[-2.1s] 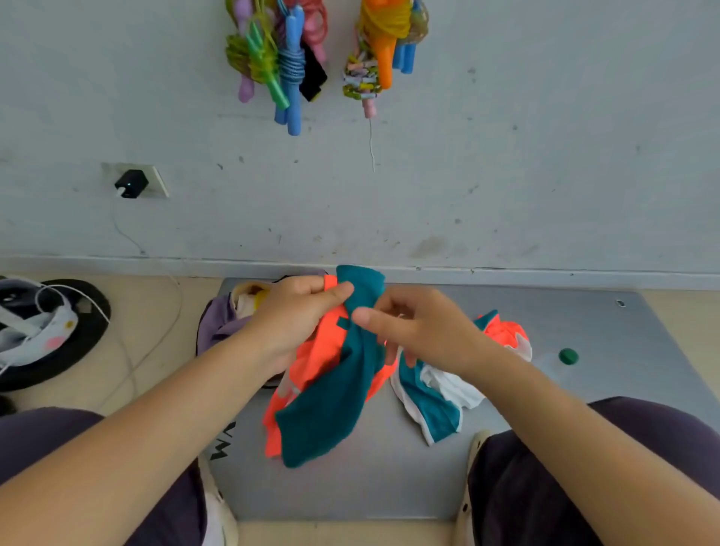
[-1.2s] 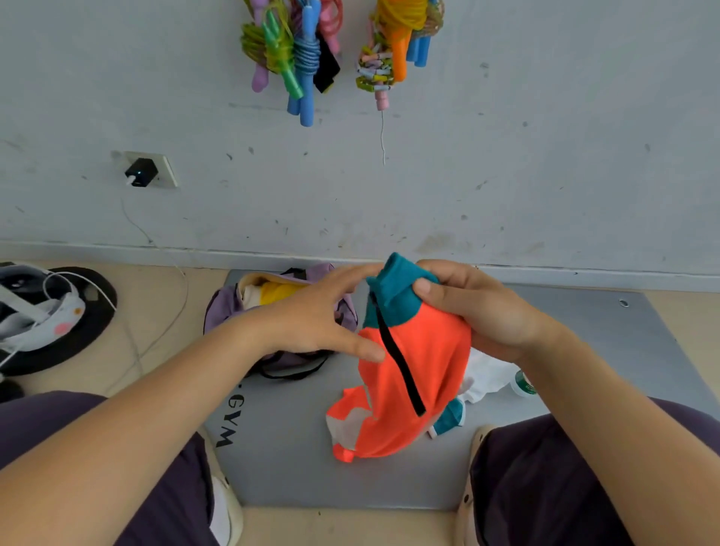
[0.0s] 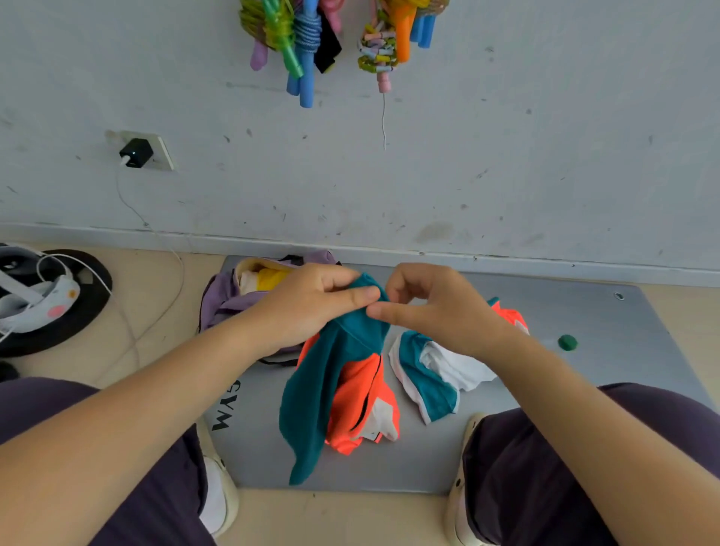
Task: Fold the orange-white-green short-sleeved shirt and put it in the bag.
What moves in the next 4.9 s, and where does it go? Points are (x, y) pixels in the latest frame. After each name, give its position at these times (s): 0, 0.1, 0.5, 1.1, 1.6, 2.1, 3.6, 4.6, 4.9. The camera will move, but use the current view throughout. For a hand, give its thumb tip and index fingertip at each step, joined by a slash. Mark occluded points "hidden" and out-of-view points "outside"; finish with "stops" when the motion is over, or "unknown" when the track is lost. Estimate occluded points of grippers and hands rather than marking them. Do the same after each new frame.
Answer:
orange, white and teal zip shirt: (340, 371) (339, 374) (346, 376) (388, 351) (392, 343) (355, 343) (351, 333) (358, 331) (359, 335)
left hand: (383, 291)/(377, 299) (382, 290)/(378, 298) (380, 301)/(373, 299) (376, 314)/(375, 312) (375, 310)/(360, 323) (336, 265)/(335, 271) (331, 250)/(336, 254) (350, 255)/(349, 236) (350, 289)/(352, 262)
right hand: (370, 312)/(391, 309) (367, 312)/(390, 304) (354, 325)/(369, 333) (420, 256)/(407, 273) (438, 238)/(423, 259) (429, 256)/(434, 266) (423, 259)/(428, 267) (401, 276)/(388, 289) (411, 264)/(393, 286)

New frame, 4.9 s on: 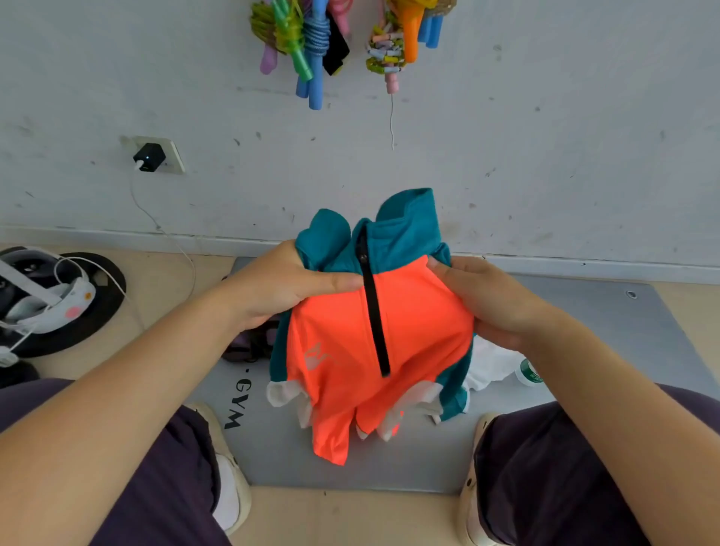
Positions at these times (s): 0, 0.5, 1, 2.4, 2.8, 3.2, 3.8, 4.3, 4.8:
orange, white and teal zip shirt: (371, 332) (382, 334) (380, 335) (390, 315) (376, 357) (390, 408) (360, 468) (360, 428) (359, 429)
left hand: (362, 287)/(363, 261) (344, 272)/(346, 280) (327, 260)/(333, 261) (337, 265)/(334, 261) (326, 316)/(316, 312) (323, 282)/(330, 270) (321, 377)/(319, 379) (298, 414)/(288, 426) (311, 417)/(309, 421)
right hand: (422, 262)/(404, 284) (443, 269)/(423, 277) (460, 280)/(442, 278) (459, 262)/(450, 249) (455, 341)/(444, 341) (473, 283)/(451, 274) (404, 372)/(409, 361) (432, 404)/(434, 406) (414, 439)/(424, 439)

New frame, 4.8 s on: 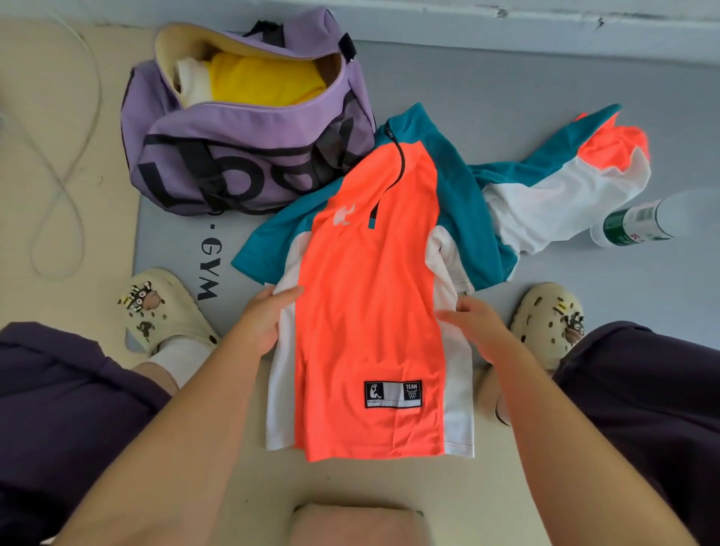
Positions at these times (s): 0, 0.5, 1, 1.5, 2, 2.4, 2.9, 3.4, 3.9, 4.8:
orange, white and teal zip shirt: (369, 304) (371, 300) (372, 285) (374, 284) (372, 278) (376, 290) (373, 310) (372, 304) (373, 314) (392, 181)
left hand: (305, 291)/(305, 292) (296, 270)/(312, 266) (263, 232)/(262, 218) (290, 274)/(298, 257) (256, 249)/(256, 246) (324, 227)/(311, 235) (234, 249)/(234, 252) (315, 249)/(315, 233) (308, 281)/(295, 276) (294, 236)/(269, 257)
right hand: (438, 316)/(452, 319) (448, 277)/(454, 293) (497, 243)/(495, 261) (486, 256)/(480, 233) (498, 241)/(502, 245) (452, 222)/(459, 231) (511, 249)/(508, 254) (430, 255)/(428, 237) (445, 286)/(450, 278) (515, 250)/(521, 259)

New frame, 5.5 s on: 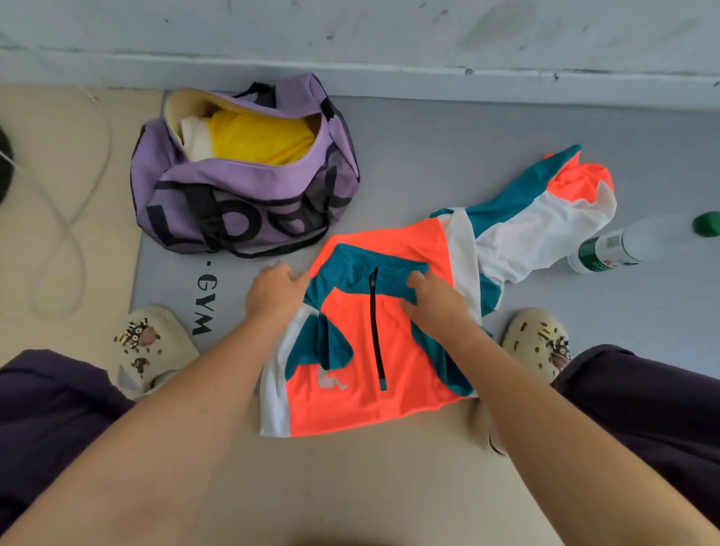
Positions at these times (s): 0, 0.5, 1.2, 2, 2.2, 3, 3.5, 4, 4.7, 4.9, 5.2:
orange, white and teal zip shirt: (377, 332) (371, 326) (368, 332) (360, 320) (343, 307) (348, 302) (346, 302) (339, 297) stops
purple duffel bag: (245, 169) (239, 138) stops
crumpled teal, white and orange garment: (538, 220) (538, 220) (538, 220) (538, 220) (538, 220) (536, 215) (550, 229) stops
left hand: (305, 272)/(291, 277) (301, 204)/(267, 172) (345, 280)/(325, 267) (260, 241)/(234, 255) (253, 233)/(236, 223) (340, 290)/(313, 244) (308, 259)/(296, 260) (288, 259)/(279, 264) (331, 300)/(313, 276) (368, 332)/(352, 295) (369, 327)/(352, 292)
right hand: (403, 299)/(411, 284) (358, 271)/(371, 227) (360, 276)/(367, 267) (353, 262)/(365, 255) (336, 251)/(346, 237) (427, 249)/(451, 224) (388, 258)/(405, 259) (366, 234)/(375, 238) (416, 266)/(446, 252) (431, 275)/(456, 271) (406, 319)/(409, 288)

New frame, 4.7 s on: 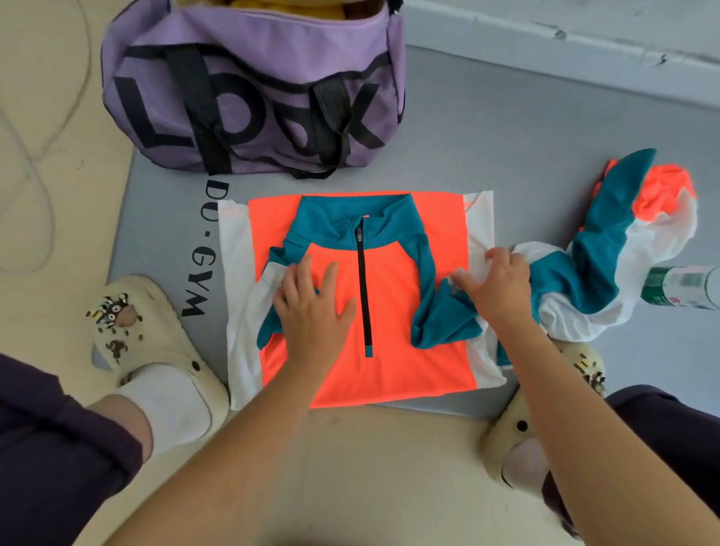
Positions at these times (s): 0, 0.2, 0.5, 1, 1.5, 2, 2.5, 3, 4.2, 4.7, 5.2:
left hand: (350, 302)/(332, 269) (387, 341)/(373, 296) (389, 336)/(374, 292) (391, 330)/(375, 290) (390, 300)/(375, 268) (416, 306)/(415, 263) (449, 281)/(444, 287) (415, 302)/(412, 297) (393, 321)/(393, 318) (386, 314)/(381, 317) (381, 312)/(379, 316)
right hand: (454, 273)/(490, 261) (471, 288)/(498, 286) (434, 334)/(441, 297) (506, 273)/(532, 261) (539, 273)/(547, 256) (507, 271)/(511, 254) (527, 271)/(531, 270) (469, 255)/(455, 246) (463, 337)/(479, 335) (467, 267)/(468, 244) (473, 247)/(480, 235)

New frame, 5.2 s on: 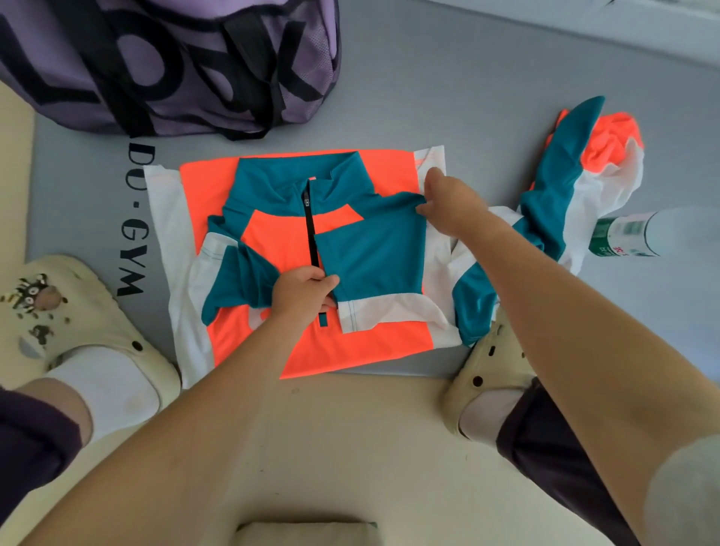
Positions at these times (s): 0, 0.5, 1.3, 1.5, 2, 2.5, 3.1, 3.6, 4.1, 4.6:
left hand: (333, 278)/(332, 283) (227, 265)/(203, 254) (197, 272)/(200, 280) (214, 281)/(205, 272) (170, 262)/(173, 271) (167, 208)/(173, 211) (218, 227)/(213, 232) (239, 241)/(225, 231) (328, 310)/(317, 263) (397, 285)/(388, 296)
right hand: (425, 206)/(432, 193) (262, 275)/(279, 253) (285, 270)/(293, 268) (279, 286)/(299, 265) (292, 274)/(305, 276) (291, 257)/(295, 260) (288, 262)/(303, 261) (310, 293)/(320, 284) (419, 297)/(460, 292) (410, 308)/(410, 311)

